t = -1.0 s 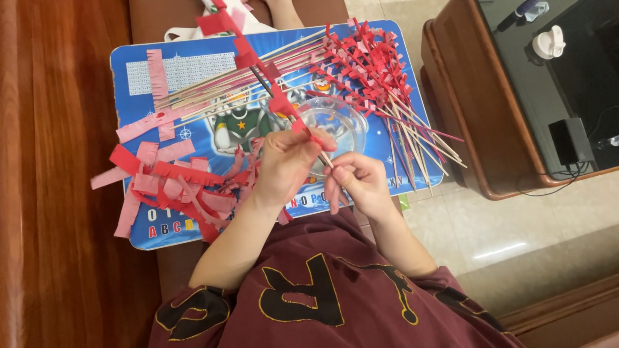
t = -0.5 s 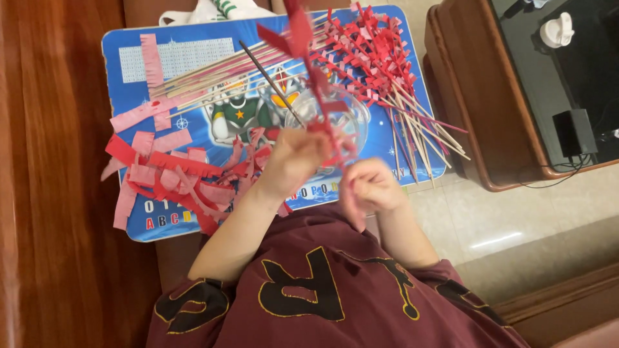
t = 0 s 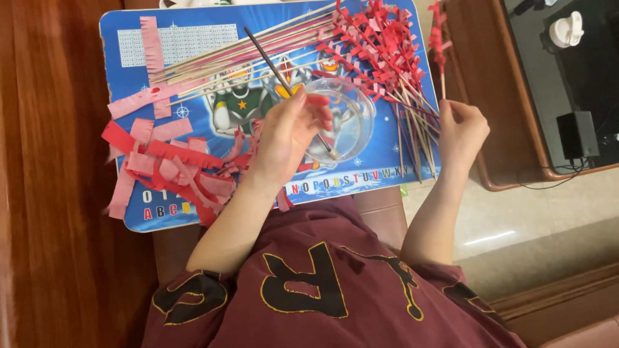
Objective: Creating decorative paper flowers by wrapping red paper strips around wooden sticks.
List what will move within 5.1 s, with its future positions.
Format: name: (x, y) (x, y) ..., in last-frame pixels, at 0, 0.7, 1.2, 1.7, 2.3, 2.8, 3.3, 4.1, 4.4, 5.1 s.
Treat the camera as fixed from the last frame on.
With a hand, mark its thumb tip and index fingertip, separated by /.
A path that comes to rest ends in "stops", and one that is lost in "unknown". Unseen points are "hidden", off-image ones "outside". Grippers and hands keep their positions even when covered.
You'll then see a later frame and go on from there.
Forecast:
stick wrapped in red paper fringe: (440, 50) (394, 70) hidden hidden hidden hidden hidden hidden hidden hidden
bare wooden stick: hidden hidden hidden hidden hidden hidden (411, 99) (446, 120) (424, 122) (436, 136)
left hand: (296, 94)/(321, 102) (295, 93)/(321, 104) (289, 95)/(316, 107) (182, 94)/(199, 108) (207, 88)/(205, 83) (183, 77)/(181, 74) unknown
right hand: (447, 101)/(449, 100) (437, 105)/(440, 102) (432, 113)/(435, 103) (450, 104)/(448, 98) (431, 105)/(427, 99) (428, 107)/(425, 101) (410, 107)/(407, 101) (417, 102)/(409, 111) (403, 106)/(394, 111) (384, 113)/(377, 113)

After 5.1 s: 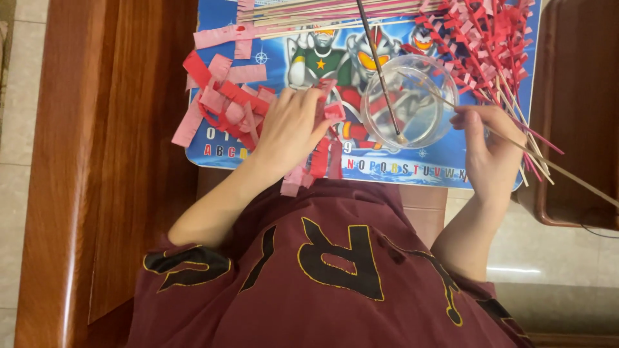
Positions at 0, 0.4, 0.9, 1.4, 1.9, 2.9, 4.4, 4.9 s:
bare wooden stick: (525, 150) (528, 170) (560, 186) (543, 185) (507, 183) (386, 127) (355, 122) (388, 118)
pink fringed paper strip with red stains: hidden hidden (334, 80) (320, 84) (329, 59) (353, 54) (300, 62) (311, 80)
red fringed paper strip: hidden hidden hidden (341, 105) (340, 103) (360, 112) (298, 105) (306, 134)
left hand: (330, 125)/(319, 93) (320, 137)/(325, 89) (305, 99)/(308, 81) (319, 80)/(314, 65) (313, 68)/(313, 59) (345, 81)/(340, 67) (294, 65)/(293, 27) (286, 105)/(288, 71)
right hand: (469, 112)/(460, 110) (463, 110)/(457, 109) (485, 118)/(474, 113) (478, 124)/(460, 121) (478, 125)/(463, 115) (355, 81)/(362, 77) (300, 84)/(309, 75) (332, 63)/(333, 53)

